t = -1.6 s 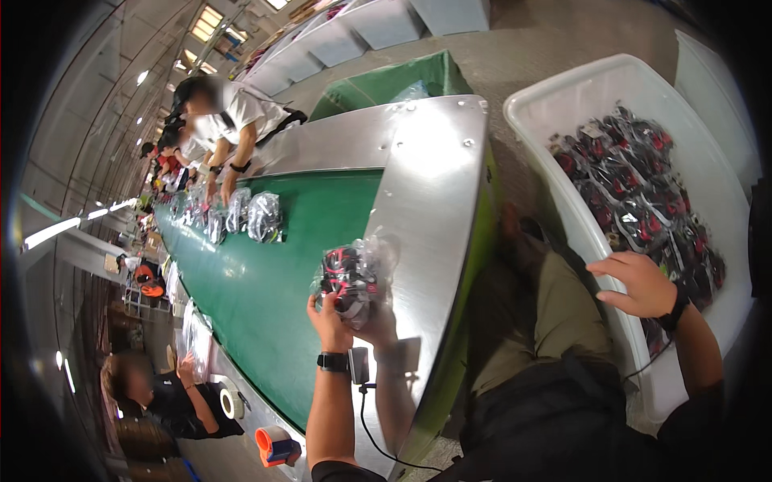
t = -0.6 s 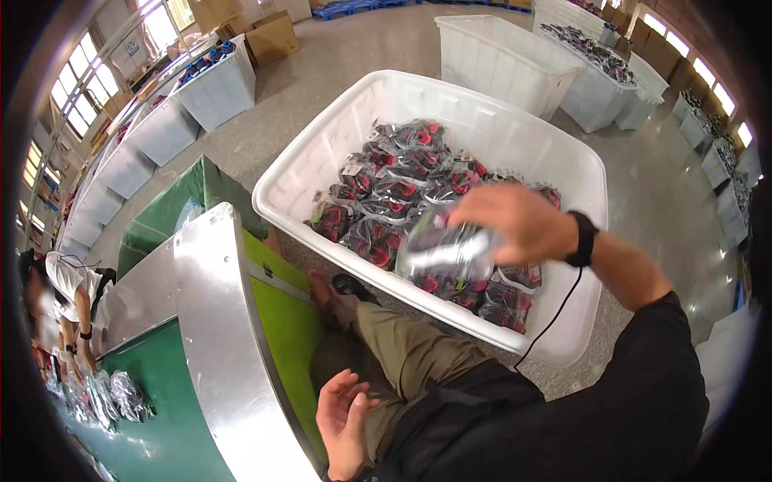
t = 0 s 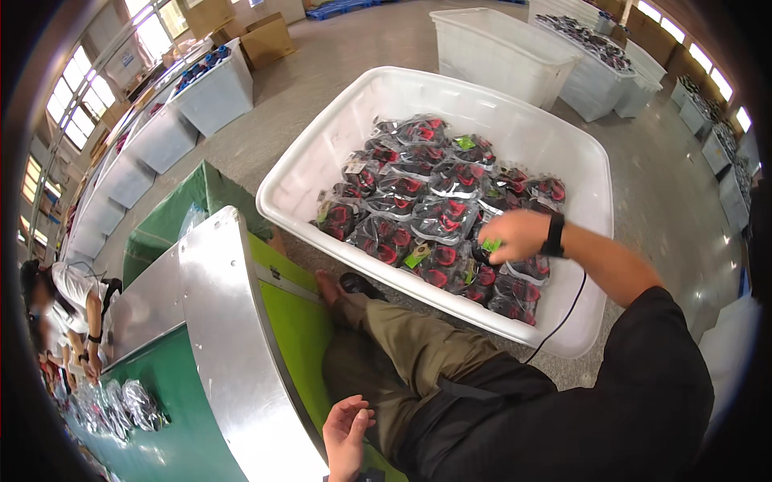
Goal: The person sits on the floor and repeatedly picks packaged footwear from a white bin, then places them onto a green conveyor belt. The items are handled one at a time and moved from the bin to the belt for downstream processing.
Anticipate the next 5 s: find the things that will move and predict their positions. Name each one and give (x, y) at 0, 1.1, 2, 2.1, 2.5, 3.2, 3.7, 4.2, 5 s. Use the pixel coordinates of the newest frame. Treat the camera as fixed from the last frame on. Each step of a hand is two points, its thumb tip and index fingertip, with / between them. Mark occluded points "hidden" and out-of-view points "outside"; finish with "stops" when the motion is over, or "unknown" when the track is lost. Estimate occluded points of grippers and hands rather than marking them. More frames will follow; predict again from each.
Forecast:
left hand: (363, 411)/(359, 397) (378, 377)/(391, 364) (406, 380)/(391, 359) (406, 379)/(390, 358) (410, 384)/(394, 363) (409, 384)/(394, 362) (409, 385)/(394, 362) (408, 388)/(393, 365) (406, 392)/(390, 368)
right hand: (493, 262)/(484, 243) (401, 387)/(380, 390) (393, 310)/(391, 321) stops

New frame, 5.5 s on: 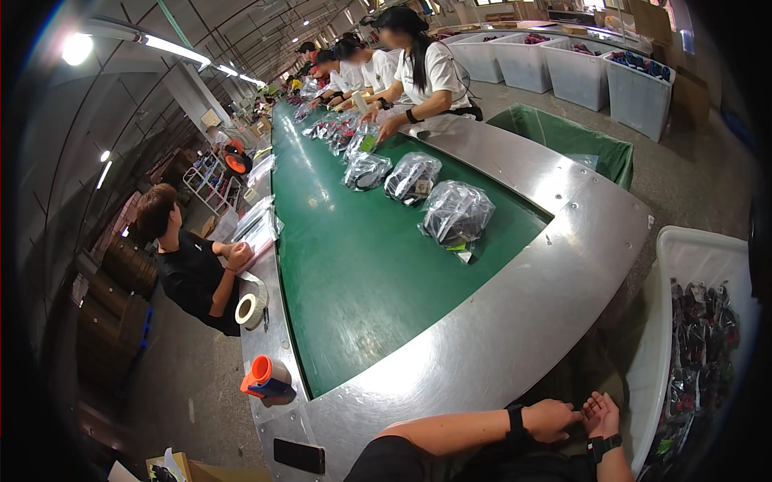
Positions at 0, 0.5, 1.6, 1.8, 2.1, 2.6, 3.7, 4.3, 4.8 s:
bagged black and red shoes with white tag: (457, 216) (457, 216) (457, 216) (457, 216) (457, 216) (471, 219) (482, 230) (535, 334) (610, 390)
left hand: (561, 439)/(578, 417) (561, 439)/(577, 417) (559, 438)/(576, 417) (559, 438)/(575, 417) (572, 430)/(590, 407) (444, 235)/(435, 219) (451, 233)/(446, 229) (494, 324)/(486, 286) (592, 393)/(592, 352)

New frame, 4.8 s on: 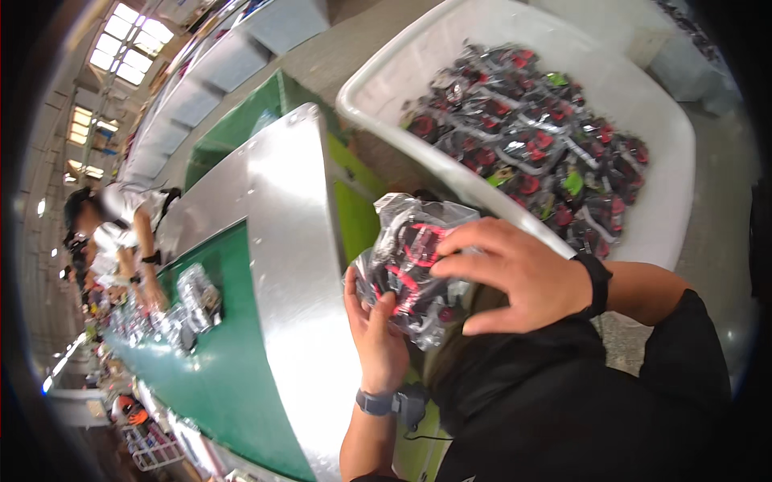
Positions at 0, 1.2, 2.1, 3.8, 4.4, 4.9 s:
bagged black and red shoes with white tag: (413, 268) (579, 196) stops
bagged black and red shoes with green tag: (199, 296) (199, 296) (236, 271) (285, 267) (370, 255) (482, 245)
left hand: (391, 299)/(357, 266) (356, 309)/(359, 292) (218, 301)/(211, 308) (261, 304)/(253, 312) (327, 299)/(320, 268) (468, 264)/(453, 236)
right hand: (476, 320)/(446, 273) (611, 234)/(607, 211) (576, 188)/(568, 179) (562, 224)/(540, 206) (485, 273)/(443, 228) (510, 300)/(485, 256)

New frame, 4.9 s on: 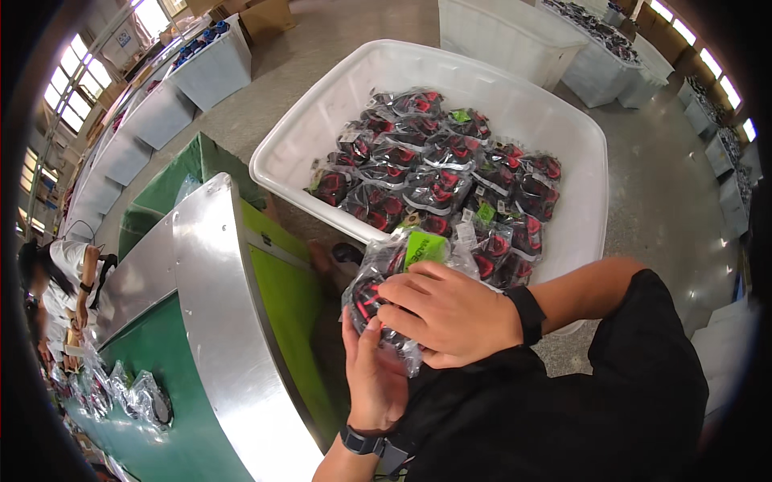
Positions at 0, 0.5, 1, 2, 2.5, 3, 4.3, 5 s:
bagged black and red shoes with green tag: (398, 293) (445, 236) (490, 178) hidden hidden hidden hidden hidden
bagged black and red shoes: (148, 400) (148, 400) (148, 400) (148, 400) (162, 401) (199, 412) (252, 373) (277, 373)
left hand: (373, 321)/(359, 294) (418, 320)/(404, 286) (295, 363)/(306, 346) (196, 388)/(185, 389) (206, 397)/(180, 398) (199, 435)/(202, 414) (246, 375)/(261, 333) (300, 367)/(320, 323)
right hand: (423, 345)/(386, 312) (475, 277)/(465, 227) (520, 205)/(517, 177) (486, 216)/(471, 201) (470, 229)/(451, 218) (469, 234)/(442, 212) (379, 329)/(327, 294) (360, 301)/(320, 261)

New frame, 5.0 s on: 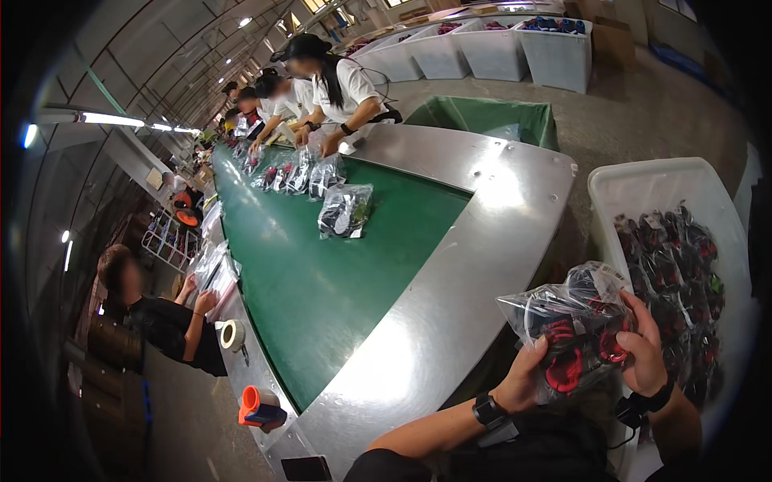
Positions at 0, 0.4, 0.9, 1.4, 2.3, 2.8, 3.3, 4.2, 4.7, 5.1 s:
bagged black and red shoes: (573, 328) (563, 333) (549, 341) (546, 346) (542, 349) (537, 353) (534, 354) hidden hidden hidden
left hand: (540, 336)/(572, 325) (533, 328)/(570, 325) (549, 320)/(584, 317) (554, 324)/(585, 319) (558, 324)/(588, 317) (559, 322)/(588, 315) (563, 324)/(594, 317) (548, 336)/(561, 340) (492, 308)/(509, 312) (465, 299)/(484, 300)
right hand: (623, 339)/(616, 291) (612, 337)/(609, 298) (566, 399)/(585, 342) (580, 381)/(585, 339) (587, 380)/(590, 335) (589, 380)/(595, 335) (596, 376)/(602, 342) (710, 386)/(723, 360) (713, 381)/(726, 355) (699, 393)/(707, 380)

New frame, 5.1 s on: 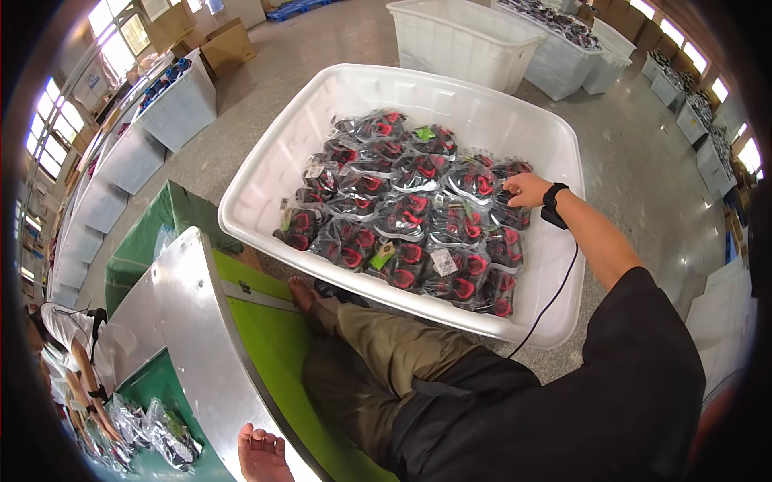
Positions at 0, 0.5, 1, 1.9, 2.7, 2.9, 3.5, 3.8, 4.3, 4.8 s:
bagged black and red shoes with green tag: (171, 435) (171, 435) (188, 421) (224, 427) (389, 332) (427, 274) (466, 186) (466, 186) (466, 186) hidden
left hand: (240, 441)/(249, 424) (216, 441)/(211, 435) (183, 444)/(184, 454) (213, 451)/(201, 451) (345, 380)/(347, 353) (371, 384)/(361, 352) (328, 412)/(326, 397) (333, 402)/(332, 391) (333, 401)/(331, 390) (357, 385)/(352, 371)
right hand: (511, 206)/(506, 189) (486, 204)/(474, 196) (454, 251)/(444, 234) (402, 311)/(373, 296) (386, 375)/(359, 363) (461, 275)/(440, 257) (497, 210)/(492, 191) (469, 303)/(456, 281) (463, 333)/(451, 314) (468, 320)/(452, 302)

